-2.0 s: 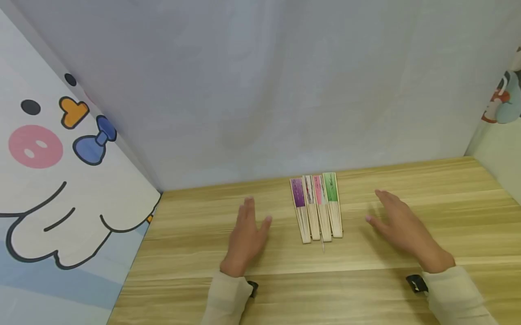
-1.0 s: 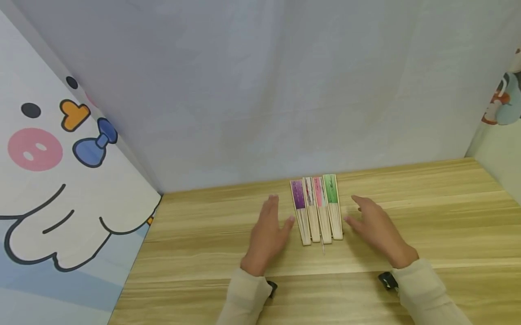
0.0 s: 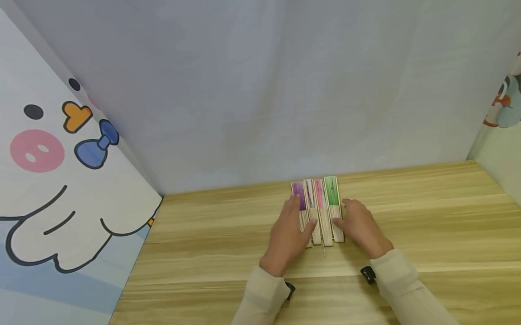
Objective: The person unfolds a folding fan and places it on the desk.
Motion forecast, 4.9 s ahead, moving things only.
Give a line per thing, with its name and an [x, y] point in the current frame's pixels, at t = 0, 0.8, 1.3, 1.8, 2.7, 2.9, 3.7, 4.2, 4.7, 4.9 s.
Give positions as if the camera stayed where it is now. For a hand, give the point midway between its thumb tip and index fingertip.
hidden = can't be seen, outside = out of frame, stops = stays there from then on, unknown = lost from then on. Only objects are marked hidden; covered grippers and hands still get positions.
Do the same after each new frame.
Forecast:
left hand: [300, 205] [310, 206] [311, 206] [313, 205] [315, 208] stops
right hand: [330, 208] [331, 208] [330, 214] [334, 217] [335, 220] [332, 219] [323, 220] [321, 214] [324, 208] [325, 208]

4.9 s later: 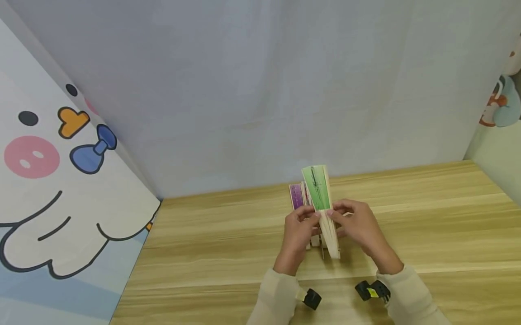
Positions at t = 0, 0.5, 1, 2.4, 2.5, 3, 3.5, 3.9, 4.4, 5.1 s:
green folding fan: [323, 210] [324, 209] [325, 207] [324, 207] [325, 206] [324, 202] [324, 204] [324, 204] [325, 199] [326, 195]
left hand: [314, 208] [313, 207] [311, 208] [302, 211] [302, 210] [300, 210] [296, 215] [294, 216] [293, 213] [289, 214]
right hand: [321, 208] [323, 206] [327, 205] [333, 206] [334, 206] [337, 204] [342, 208] [343, 208] [344, 205] [348, 204]

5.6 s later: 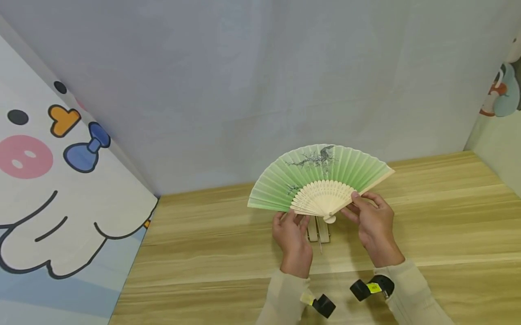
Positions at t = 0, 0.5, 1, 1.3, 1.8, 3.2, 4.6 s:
green folding fan: [323, 181] [326, 179] [330, 177] [343, 177] [367, 180] [408, 195] [419, 198]
left hand: [286, 204] [287, 204] [291, 202] [302, 200] [325, 201] [364, 212] [369, 218]
right hand: [347, 192] [350, 193] [355, 191] [369, 191] [392, 195] [429, 204] [448, 209]

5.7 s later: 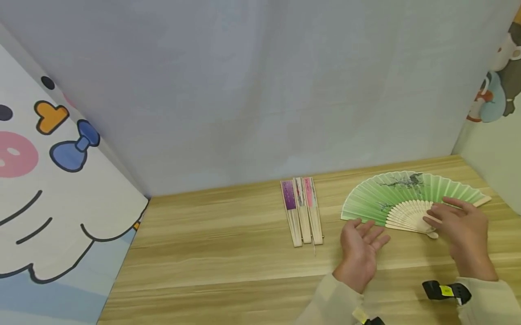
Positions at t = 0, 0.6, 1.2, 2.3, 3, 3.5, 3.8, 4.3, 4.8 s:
left hand: [351, 217] [335, 209] [316, 206] [287, 203] [274, 204] [272, 204] [272, 204] [273, 203] [287, 200]
right hand: [420, 200] [385, 199] [354, 203] [323, 204] [310, 207] [310, 210] [310, 218] [311, 215] [312, 213]

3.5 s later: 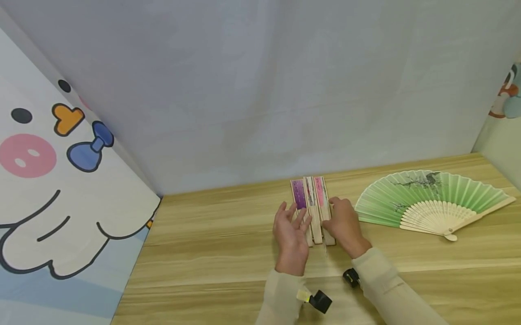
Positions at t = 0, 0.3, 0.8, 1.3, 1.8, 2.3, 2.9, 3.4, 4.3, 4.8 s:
pink and white folding fan: [324, 209] [325, 211] [326, 213] [327, 212] [325, 210] [324, 210] [327, 211] [329, 208] [331, 202] [332, 197]
left hand: [282, 204] [282, 204] [283, 202] [298, 200] [307, 199] [314, 205] [316, 206] [316, 204] [308, 202] [304, 203]
right hand: [320, 210] [321, 218] [322, 214] [323, 213] [322, 211] [320, 210] [324, 209] [328, 208] [336, 200] [343, 199]

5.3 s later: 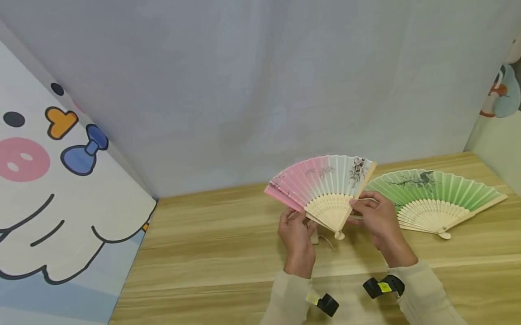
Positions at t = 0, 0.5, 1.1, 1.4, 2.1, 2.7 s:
pink and white folding fan: [329, 193] [329, 191] [329, 187] [331, 186] [337, 185] [349, 185]
right hand: [343, 197] [346, 195] [350, 194] [353, 195] [363, 196] [377, 198]

